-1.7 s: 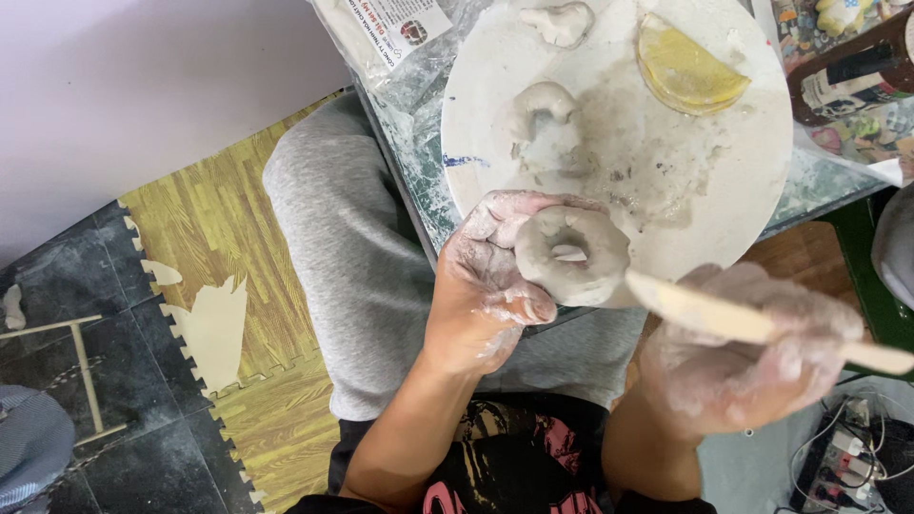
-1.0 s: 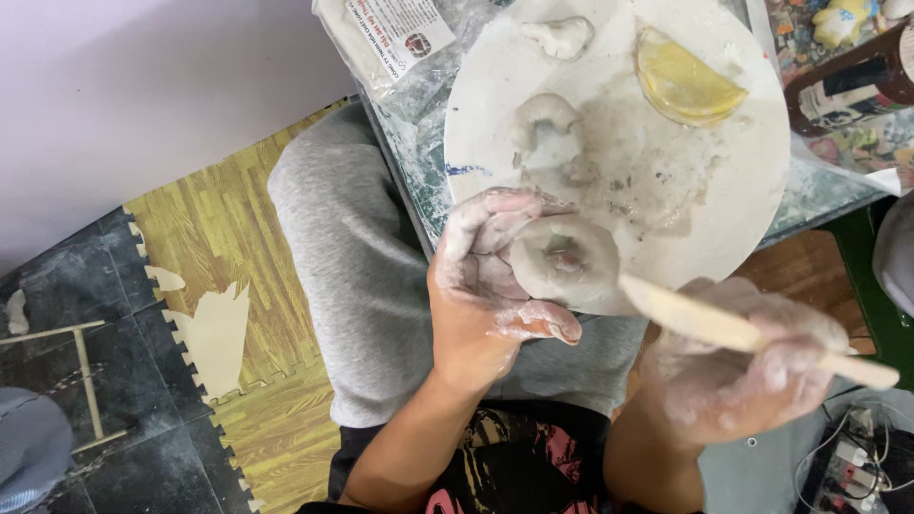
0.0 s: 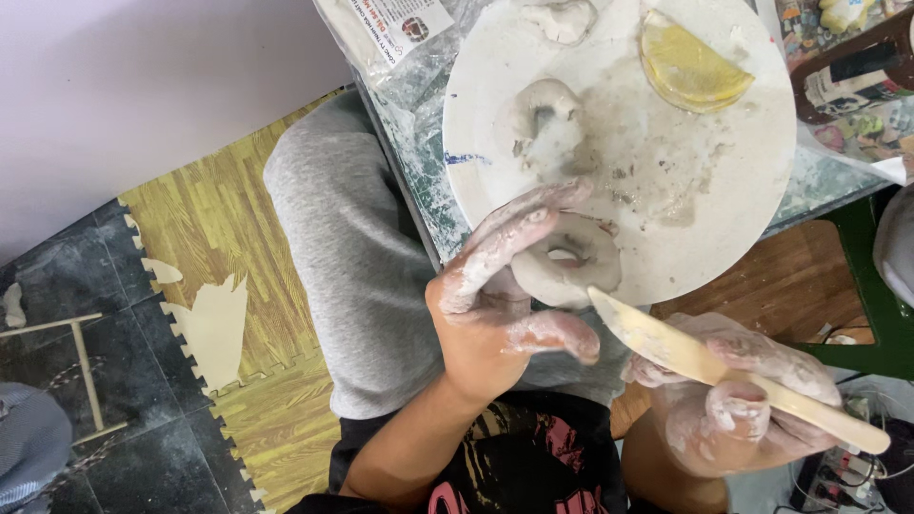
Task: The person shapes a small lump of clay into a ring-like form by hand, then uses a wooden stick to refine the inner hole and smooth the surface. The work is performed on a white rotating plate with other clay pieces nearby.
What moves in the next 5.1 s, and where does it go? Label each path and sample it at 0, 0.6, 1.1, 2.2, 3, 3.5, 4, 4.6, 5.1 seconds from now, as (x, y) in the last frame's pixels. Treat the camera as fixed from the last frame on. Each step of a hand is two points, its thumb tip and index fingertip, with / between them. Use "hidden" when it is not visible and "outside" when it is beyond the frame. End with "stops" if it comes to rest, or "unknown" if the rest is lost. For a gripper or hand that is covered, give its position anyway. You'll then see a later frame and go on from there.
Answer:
gray clay ring: (567, 260) (566, 267) (582, 278) (580, 263) (594, 270) (604, 282) (614, 290) (615, 294) (620, 304)
wooden sculpting knife: (733, 376) (715, 401) (794, 382) (692, 391) (698, 397) (730, 418) (746, 416) (752, 421) (731, 430)
left hand: (583, 361)/(548, 226) (558, 324)/(540, 221) (556, 318)/(563, 229) (526, 292)/(553, 206) (534, 308)/(568, 219) (550, 309)/(574, 220) (555, 316)/(585, 225) (549, 315)/(592, 223) (543, 320)/(600, 231)
right hand: (673, 352)/(755, 400) (724, 405)/(730, 350) (819, 409)/(776, 370) (688, 416)/(694, 362) (700, 422)/(703, 371) (726, 423)/(733, 379) (727, 422)/(764, 392) (755, 436)/(755, 391) (730, 439)/(729, 369)

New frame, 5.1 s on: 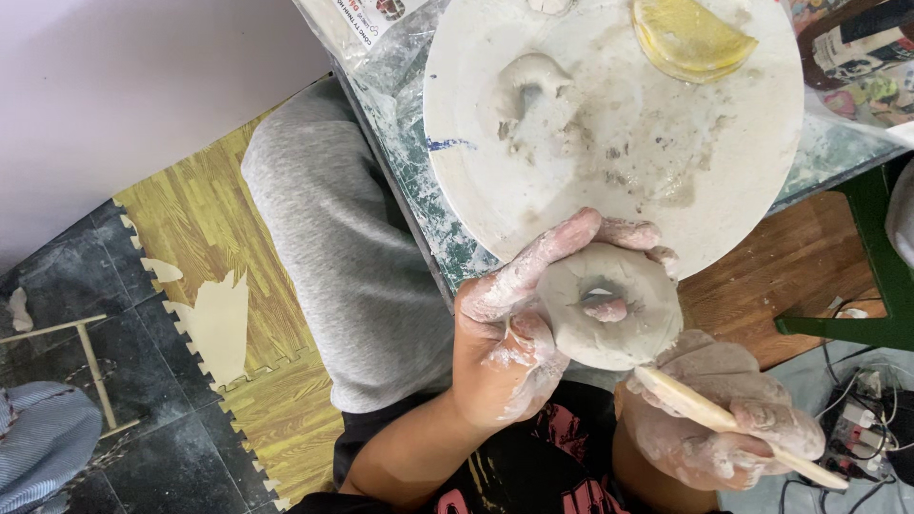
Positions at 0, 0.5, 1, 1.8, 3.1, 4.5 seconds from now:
gray clay ring: (608, 306) (615, 323) (613, 320) (612, 311) (604, 302) (600, 283)
wooden sculpting knife: (737, 427) (782, 453) (801, 420) (745, 445) (784, 395) (819, 368)
left hand: (523, 327)/(587, 224) (538, 332)/(610, 252) (544, 336)/(605, 249) (562, 347)/(583, 246) (551, 331)/(579, 239) (521, 283)/(566, 194)
right hand: (736, 437)/(735, 362) (788, 469)/(774, 419) (787, 448)/(777, 408) (749, 455)/(757, 408) (792, 418)/(784, 379) (803, 385)/(804, 348)

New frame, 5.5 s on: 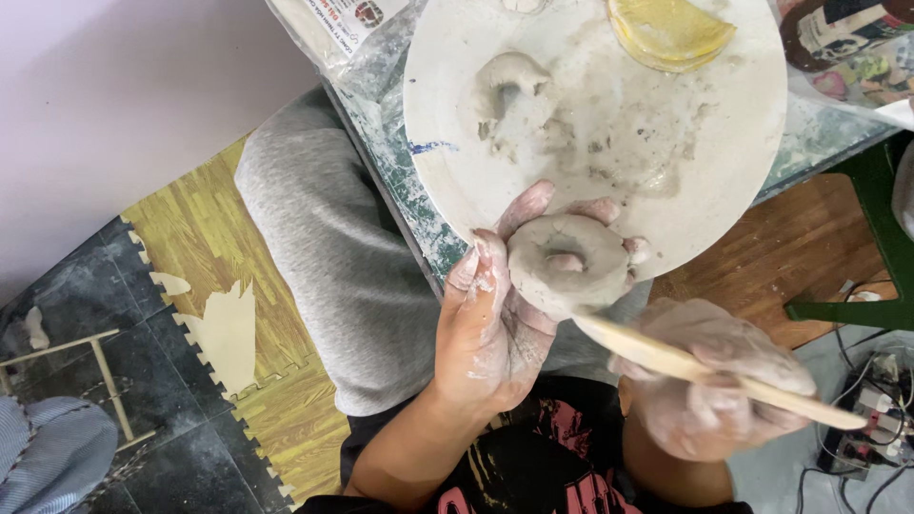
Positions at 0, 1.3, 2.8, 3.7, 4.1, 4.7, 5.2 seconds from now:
gray clay ring: (568, 266) (582, 265) (562, 279) (566, 278) (567, 281) (563, 288) (569, 299)
wooden sculpting knife: (715, 376) (737, 337) (705, 311) (735, 393) (728, 379) (698, 388) (694, 400)
left hand: (483, 248)/(546, 206) (554, 310)/(584, 203) (586, 362)/(537, 217) (587, 358)/(536, 220) (587, 366)/(536, 218) (597, 383)/(531, 245) (555, 387)/(549, 219)
right hand: (720, 383)/(725, 355) (756, 355)/(732, 322) (728, 340)/(706, 315) (727, 415)/(725, 366) (731, 393)/(725, 352) (699, 408)/(696, 367) (706, 420)/(699, 376)

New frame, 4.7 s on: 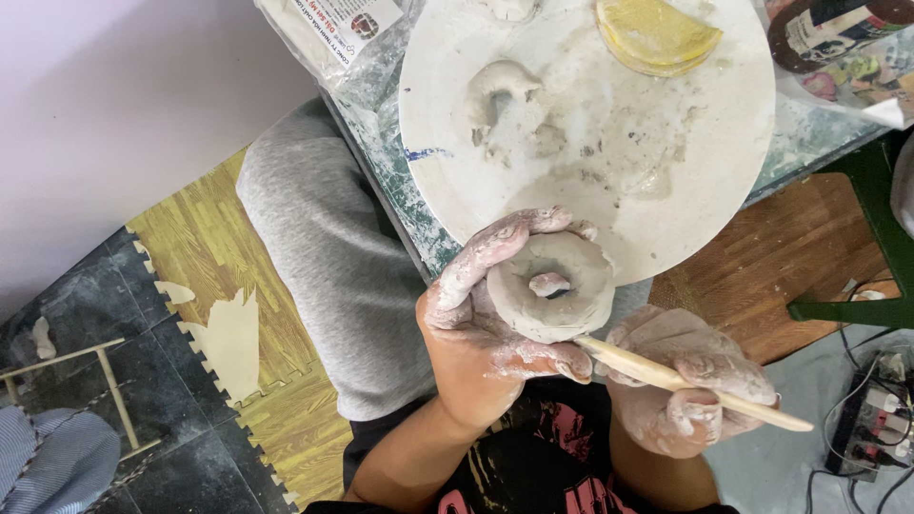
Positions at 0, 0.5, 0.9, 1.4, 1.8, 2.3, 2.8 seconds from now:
gray clay ring: (551, 287) (556, 298) (562, 304) (577, 309) (573, 308) (582, 325) (580, 323)
wooden sculpting knife: (691, 385) (687, 397) (707, 403) (708, 403) (735, 408) (744, 416) (750, 411)
left hand: (586, 381)/(519, 246) (540, 386)/(537, 219) (535, 379)/(557, 222) (536, 369)/(571, 238) (538, 367)/(573, 237) (545, 388)/(592, 244) (542, 385)/(586, 240)
right hand: (693, 405)/(689, 364) (699, 417)/(692, 373) (720, 423)/(708, 381) (716, 425)/(704, 385) (747, 426)/(728, 382) (746, 435)/(727, 386) (755, 433)/(736, 383)

